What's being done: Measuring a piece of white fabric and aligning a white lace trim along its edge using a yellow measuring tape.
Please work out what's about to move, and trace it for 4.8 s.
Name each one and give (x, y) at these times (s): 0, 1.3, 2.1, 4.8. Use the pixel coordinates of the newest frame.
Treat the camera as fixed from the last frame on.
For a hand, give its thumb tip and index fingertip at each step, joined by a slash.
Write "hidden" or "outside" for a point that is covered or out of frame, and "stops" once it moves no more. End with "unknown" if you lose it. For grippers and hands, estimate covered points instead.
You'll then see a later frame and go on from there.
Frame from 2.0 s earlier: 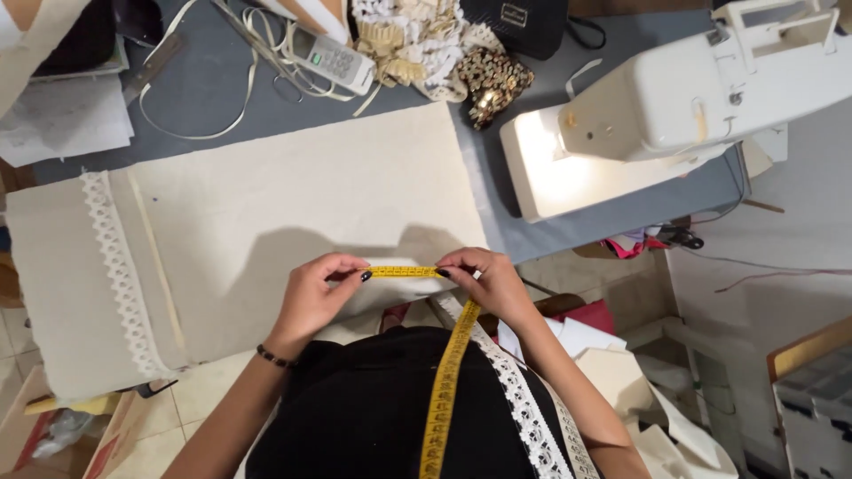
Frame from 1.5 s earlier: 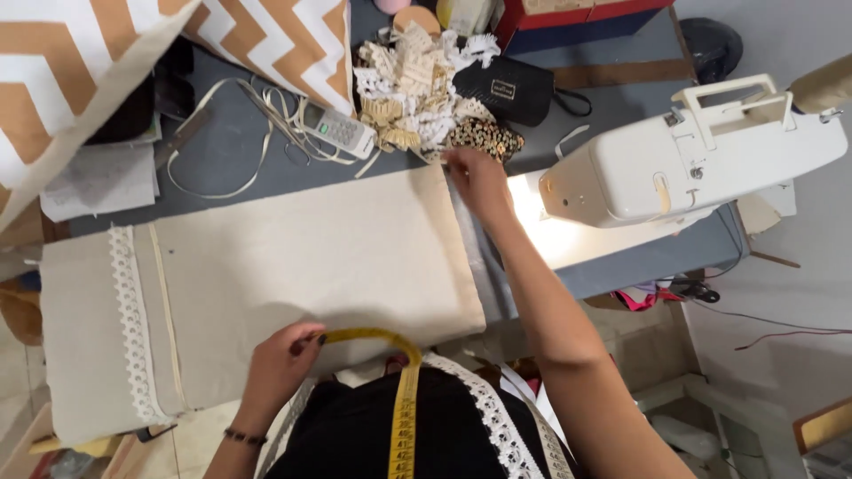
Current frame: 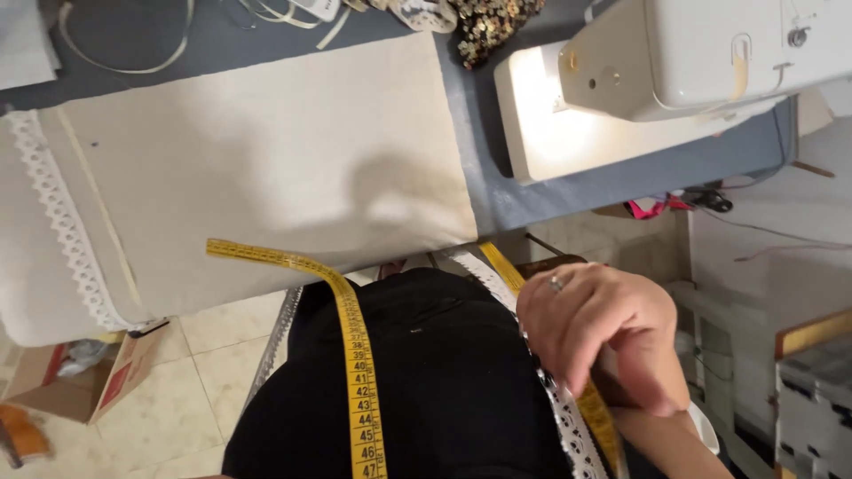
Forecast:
white lace trim: hidden (500, 197) (478, 253) (455, 179)
right hand: (666, 405)/(568, 389) (850, 236)/(851, 235) (523, 252)/(514, 252) (602, 345)/(579, 349)

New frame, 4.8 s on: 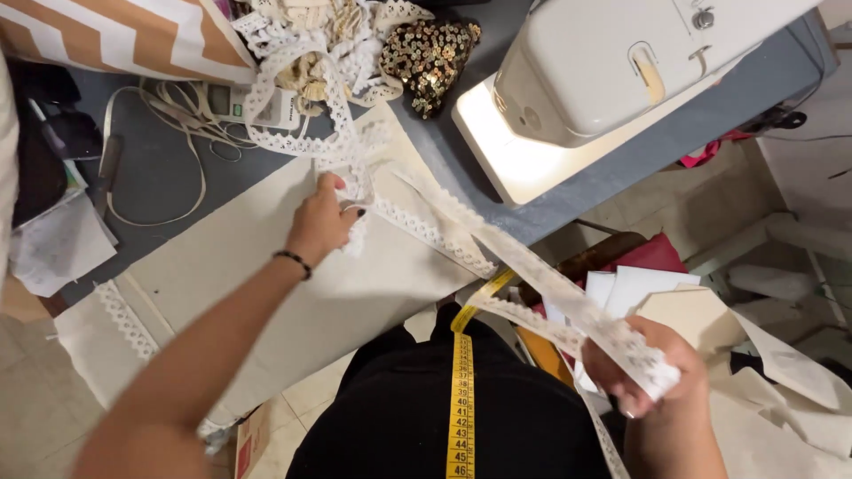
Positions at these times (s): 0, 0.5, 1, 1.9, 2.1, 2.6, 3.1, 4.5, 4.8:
white lace trim: (446, 220) (434, 254) (430, 184) (393, 161) (410, 158) (421, 155) (430, 153) (385, 141) (393, 138)
off-white fabric panel with lace band: (273, 286) (273, 286) (273, 286) (231, 322) (242, 314) (257, 308) (260, 308) (194, 332) (208, 328)
light purple pen: hidden hidden hidden (85, 327) (82, 324) (125, 258) (173, 184) (174, 163) (174, 163)
left hand: (358, 209)/(343, 187) (362, 190)/(348, 194) unknown
right hand: (624, 358)/(602, 366) (620, 472)/(625, 471) (476, 293)/(462, 275) (387, 199)/(408, 175) (400, 183)/(423, 167) (410, 174)/(435, 165) (417, 175)/(442, 161) (363, 157)/(388, 138) (369, 161)/(396, 135)

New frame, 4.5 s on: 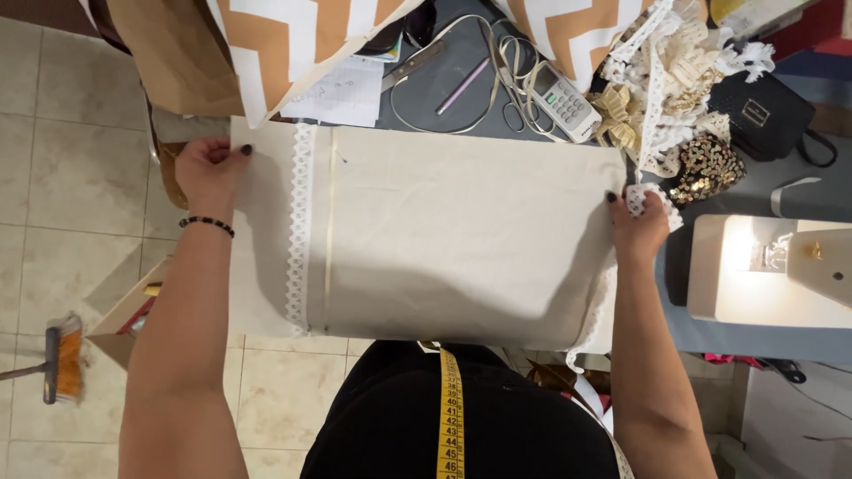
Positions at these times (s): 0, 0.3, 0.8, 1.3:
white lace trim: (646, 197) (645, 198) (766, 240) (684, 342)
off-white fabric panel with lace band: (423, 233) (413, 236) (446, 245) (588, 306)
left hand: (248, 149)/(233, 145) (236, 147)/(222, 139) (478, 294)/(480, 252) (699, 299)/(705, 295)
right hand: (616, 195)/(644, 196) (612, 200)/(642, 196) (761, 282)/(763, 266) (700, 419)/(683, 424)

